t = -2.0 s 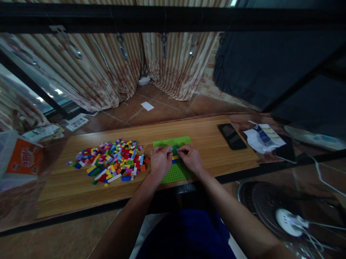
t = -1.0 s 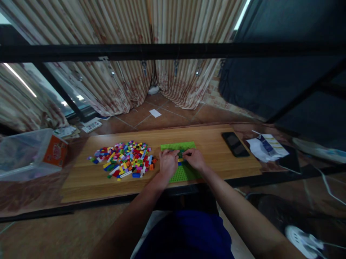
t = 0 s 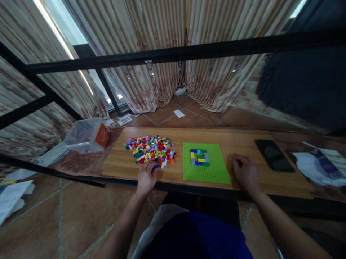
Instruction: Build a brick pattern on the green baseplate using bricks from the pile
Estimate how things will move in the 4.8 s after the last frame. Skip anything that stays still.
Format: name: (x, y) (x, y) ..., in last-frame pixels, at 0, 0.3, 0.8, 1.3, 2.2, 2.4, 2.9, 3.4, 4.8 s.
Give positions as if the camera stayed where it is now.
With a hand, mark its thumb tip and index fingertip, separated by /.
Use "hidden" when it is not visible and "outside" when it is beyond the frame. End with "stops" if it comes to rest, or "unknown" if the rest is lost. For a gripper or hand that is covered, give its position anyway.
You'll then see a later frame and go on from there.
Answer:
blue brick: (157, 167) (174, 159) (193, 151) (197, 150) hidden hidden (193, 150) stops
left hand: (155, 169)/(157, 166) (174, 162)/(175, 156) (193, 152)/(196, 148) (200, 152)/(200, 151) (200, 154)/(199, 155) (200, 153)/(200, 154) (192, 152)/(192, 146) (196, 164)/(197, 154) (195, 167)/(192, 154)
right hand: (233, 159)/(232, 160) (234, 159)/(231, 160) (234, 159)/(231, 159) (235, 158)/(231, 159) (235, 158)/(231, 159) (235, 158)/(231, 159) (236, 158)/(231, 158) (200, 163)/(201, 153) (199, 160)/(199, 151)

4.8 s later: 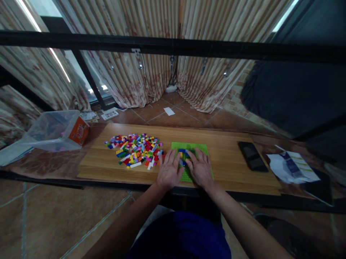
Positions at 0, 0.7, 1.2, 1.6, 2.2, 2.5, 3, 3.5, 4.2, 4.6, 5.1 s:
left hand: (183, 168)/(181, 156) (182, 150)/(183, 150) (182, 151)/(183, 151) (182, 150)/(183, 151) (184, 154)/(184, 151) (184, 154)/(184, 151) (184, 155)/(183, 151) (184, 156)/(184, 153) (167, 152)/(171, 150) (136, 170)/(138, 167) (151, 162)/(154, 155)
right hand: (187, 162)/(187, 153) (195, 149)/(193, 149) (195, 150)/(192, 150) (194, 151)/(192, 150) (192, 154)/(191, 151) (192, 155)/(191, 151) (191, 156)/(191, 151) (191, 157)/(190, 151) (200, 149)/(199, 149) (217, 160)/(214, 159) (215, 160)/(213, 159)

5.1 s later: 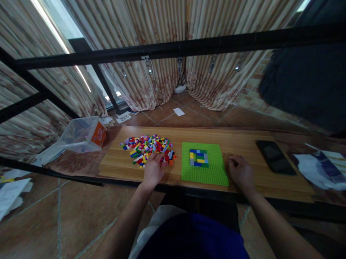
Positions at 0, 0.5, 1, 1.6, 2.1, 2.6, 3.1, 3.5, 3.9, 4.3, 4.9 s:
red brick: hidden hidden hidden (184, 155) (196, 154) stops
left hand: (163, 162)/(165, 155) (175, 159)/(176, 156) (159, 164)/(160, 156) (182, 157)/(184, 153) (193, 155)/(195, 154) (191, 154)/(192, 147) (194, 151)/(193, 144) (194, 151)/(194, 147) (195, 152)/(194, 148) (186, 154)/(187, 149) (163, 155)/(161, 150)

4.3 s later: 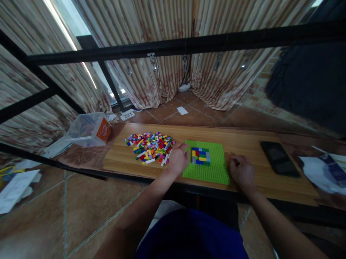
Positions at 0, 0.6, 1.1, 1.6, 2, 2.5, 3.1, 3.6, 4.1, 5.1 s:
lime green brick: hidden hidden (158, 150) (153, 155) (154, 155) (167, 161) (191, 161) (194, 159) stops
left hand: (188, 151)/(189, 147) (165, 152)/(163, 147) (162, 149)/(163, 146) (159, 151)/(159, 148) (160, 155)/(157, 151) (172, 161)/(174, 159) (191, 166)/(194, 161) stops
right hand: (232, 160)/(229, 159) (233, 159)/(229, 159) (232, 159)/(228, 159) (232, 159)/(228, 158) (233, 159)/(228, 159) (233, 158)/(230, 158) (195, 147)/(193, 148) (195, 150)/(193, 149) (196, 150)/(193, 150) (200, 151)/(198, 150)

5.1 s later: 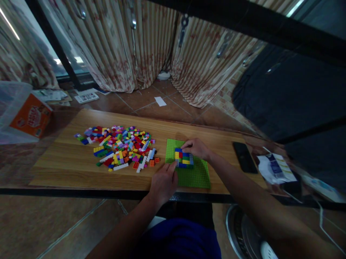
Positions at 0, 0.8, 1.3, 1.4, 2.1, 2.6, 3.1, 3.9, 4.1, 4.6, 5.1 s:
lime green brick: (177, 162) hidden hidden hidden hidden hidden (182, 175) (185, 167) (182, 162) stops
left hand: (175, 172)/(176, 163) (175, 164)/(176, 152) (175, 163)/(176, 154) (176, 163)/(177, 153) (175, 163)/(176, 153) (173, 164)/(176, 155) (174, 176)/(173, 172) (171, 175)/(171, 168) (169, 176)/(170, 168) (170, 177)/(171, 169) (173, 174)/(175, 163)
right hand: (182, 152)/(180, 151) (182, 153)/(179, 152) (180, 152)/(178, 151) (180, 153)/(178, 151) (180, 155)/(177, 152) (181, 155)/(177, 151) (186, 176)/(182, 170) (183, 171)/(181, 165) (181, 165)/(180, 159) (180, 163)/(179, 158) (191, 159)/(189, 156)

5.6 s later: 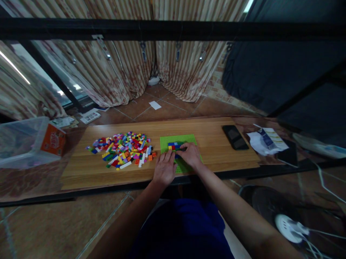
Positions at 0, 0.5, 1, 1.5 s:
left hand: (176, 165)/(175, 154) (176, 164)/(176, 154) (176, 162)/(177, 154) (174, 148)/(171, 139)
right hand: (177, 151)/(180, 149) (176, 151)/(179, 149) (176, 152)/(178, 149) (204, 146)/(202, 145)

